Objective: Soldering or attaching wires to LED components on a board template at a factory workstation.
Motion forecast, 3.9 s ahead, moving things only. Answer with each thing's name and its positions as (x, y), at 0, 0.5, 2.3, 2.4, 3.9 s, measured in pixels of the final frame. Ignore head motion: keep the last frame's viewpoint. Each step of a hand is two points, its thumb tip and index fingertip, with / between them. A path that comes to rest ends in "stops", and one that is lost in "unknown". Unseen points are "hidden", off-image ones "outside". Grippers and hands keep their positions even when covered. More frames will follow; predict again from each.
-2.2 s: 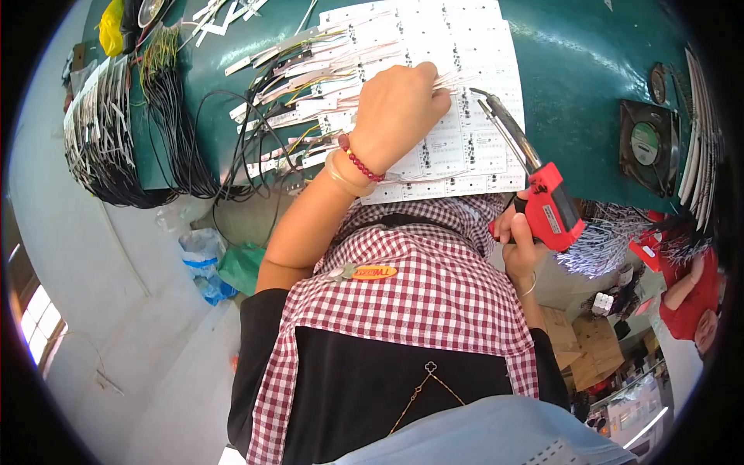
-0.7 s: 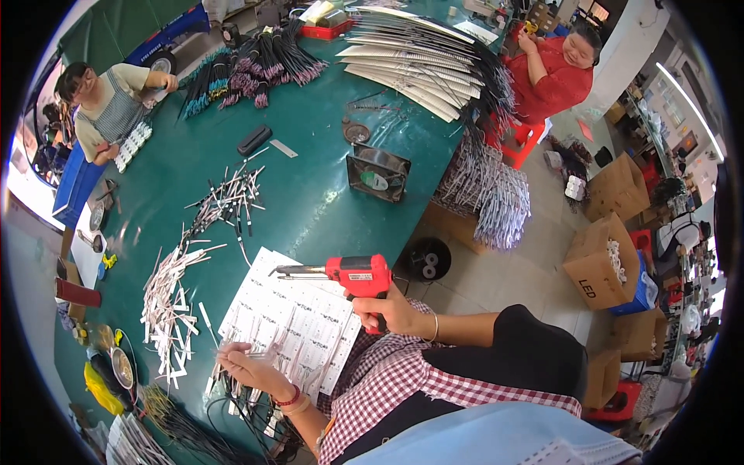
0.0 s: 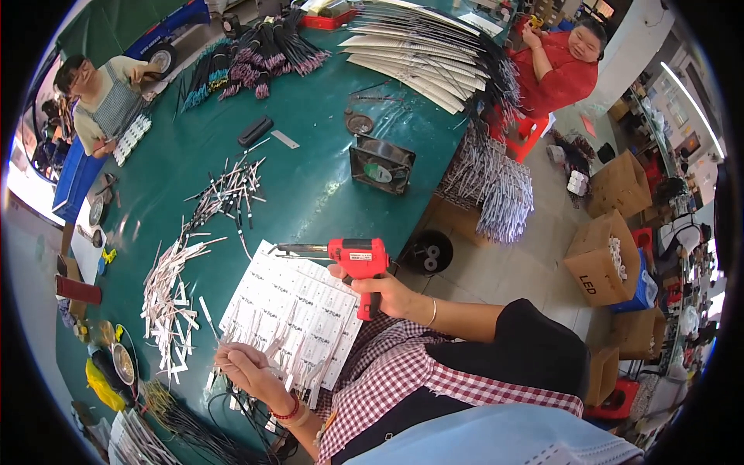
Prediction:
red soldering gun: (357, 256) (360, 242) (400, 276) (401, 276) (332, 251)
bunch of white LED strips with pink wires: (250, 363) (253, 366) (298, 321) (299, 322) (258, 292)
left hand: (227, 349)/(239, 350) (226, 352)/(237, 352) (305, 320)/(301, 322) (306, 320)/(303, 322) (266, 295)/(268, 304)
right hand: (354, 286)/(337, 268) (358, 269)/(343, 255) (400, 302)/(386, 293) (400, 302)/(386, 293) (338, 278)/(334, 271)

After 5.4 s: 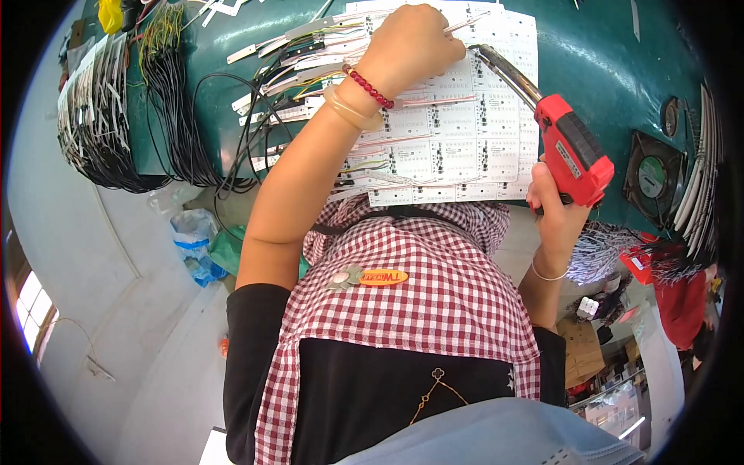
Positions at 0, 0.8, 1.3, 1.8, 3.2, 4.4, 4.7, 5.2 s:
red soldering gun: (571, 148) (569, 154) (604, 152) (583, 136) (575, 87) (619, 130) (633, 166) (604, 149)
bunch of white LED strips with pink wires: (451, 28) (456, 36) (452, 27) (447, 19) outside outside (450, 5) (447, 31)
left hand: (458, 47)/(440, 54) (456, 45)/(435, 41) (438, 18)/(427, 23) (454, 37)/(434, 48) (442, 0)/(428, 13) (445, 1)/(429, 14) outside (453, 35)/(442, 33)
right hand: (535, 166)/(544, 165) (536, 172)/(538, 159) (574, 165)/(569, 143) (552, 152)/(549, 134) (544, 109)/(548, 109) (591, 142)/(582, 123) (607, 173)/(598, 150) (576, 163)/(570, 143)

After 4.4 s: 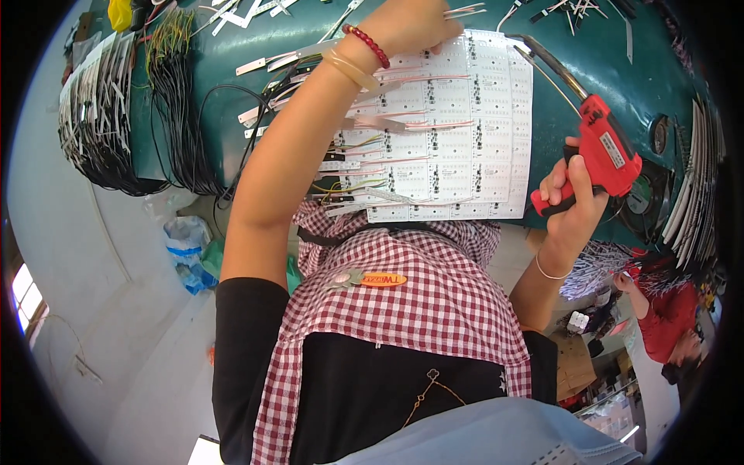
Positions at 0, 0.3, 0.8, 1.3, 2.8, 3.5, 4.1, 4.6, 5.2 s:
red soldering gun: (604, 145) (618, 178) (591, 163) (573, 148) (599, 197) (554, 202) (548, 206) stops
bunch of white LED strips with pink wires: (453, 13) (451, 27) (448, 52) (454, 57) hidden hidden hidden hidden hidden
left hand: (447, 23)/(431, 35) outside (452, 57)/(442, 54) (454, 60)/(440, 58) (455, 57)/(456, 55) (454, 98)/(440, 98) stops
right hand: (578, 157)/(571, 139) (593, 185)/(586, 164) (564, 177)/(559, 158) (540, 168)/(542, 157) (568, 206)/(566, 183) (524, 215)/(524, 204) (518, 216)/(517, 213) (520, 216)/(520, 206) (514, 218)/(517, 205)

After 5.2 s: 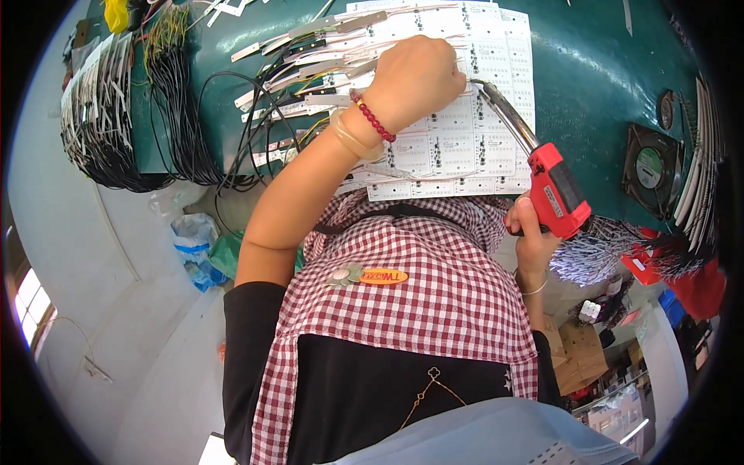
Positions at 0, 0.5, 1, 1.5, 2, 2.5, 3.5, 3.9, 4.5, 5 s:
red soldering gun: (556, 189) (572, 205) (551, 229) (548, 231) (545, 228) (549, 226) (546, 228) stops
narrow LED strip with pink wires: hidden hidden (462, 123) (366, 106) (370, 118) (466, 125) (463, 124) (463, 124) hidden hidden
left hand: (453, 74)/(440, 77) (446, 67)/(446, 65) (456, 123)/(446, 122) (460, 122)/(452, 123) (452, 132)/(456, 131) (458, 126)/(453, 129) (449, 126)/(451, 123) (451, 125)/(451, 122) (457, 120)/(449, 117) (458, 117)/(449, 117)
right hand: (521, 200)/(524, 187) (539, 209)/(542, 185) (521, 235)/(526, 212) (515, 237)/(523, 213) (514, 234)/(519, 214) (519, 232)/(522, 213) (515, 232)/(518, 215) stops

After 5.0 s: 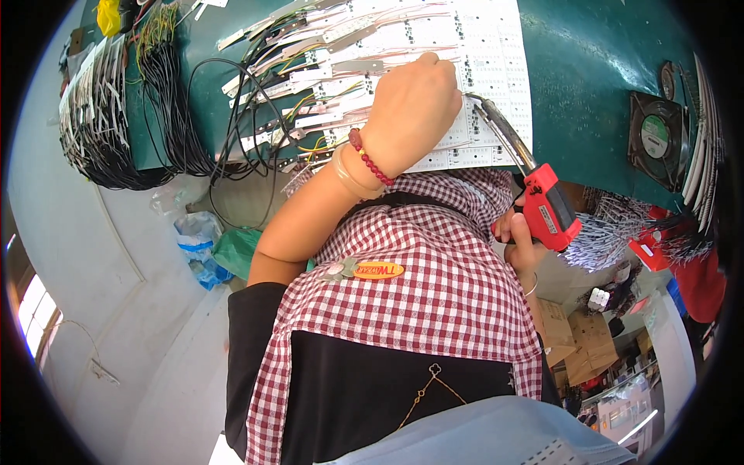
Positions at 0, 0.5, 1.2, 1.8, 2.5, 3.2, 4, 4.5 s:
red soldering gun: (549, 207) (581, 208) (594, 199) (592, 184) (573, 144) (583, 170) (558, 210) (555, 210)
left hand: (449, 89)/(440, 89) (444, 82)/(440, 79) outside (359, 65)/(368, 50) (409, 115)/(410, 112) (489, 166)/(489, 165) (454, 101)/(451, 98) (456, 102)/(442, 106)
right hand: (516, 213)/(520, 193) (548, 208)/(552, 183) (566, 201)/(571, 179) (566, 188)/(571, 166) (529, 160)/(526, 158) (536, 163)/(546, 147) (529, 217)/(530, 193) (523, 217)/(525, 194)

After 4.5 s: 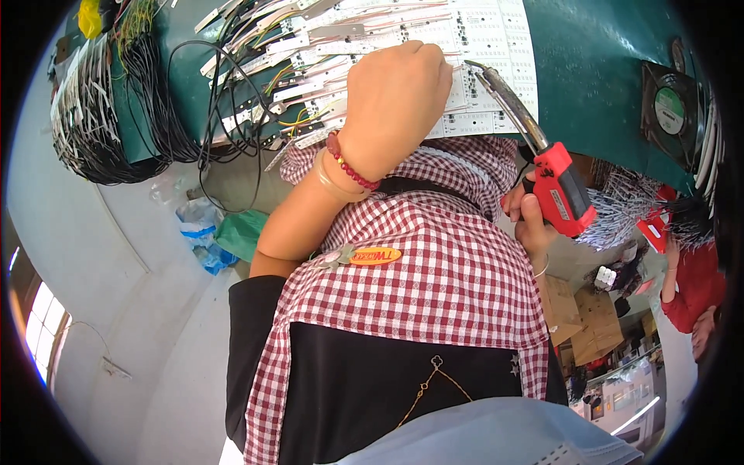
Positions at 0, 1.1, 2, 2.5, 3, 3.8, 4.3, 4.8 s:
red soldering gun: (560, 188) (553, 196) (552, 199) (562, 203) (596, 195) (622, 172) (646, 177) (641, 186)
left hand: (444, 68)/(429, 73) (441, 64)/(424, 67) (442, 64)/(426, 70) (446, 64)/(429, 71) (301, 43)/(304, 33) (323, 66)/(314, 55) (391, 12)/outside (426, 30)/(415, 21)
right hand: (525, 196)/(528, 170) (519, 202)/(519, 182) (517, 202)/(507, 209) (526, 205)/(533, 178) (566, 195)/(566, 166) (600, 170)/(592, 135) (626, 175)/(622, 141) (622, 185)/(619, 153)

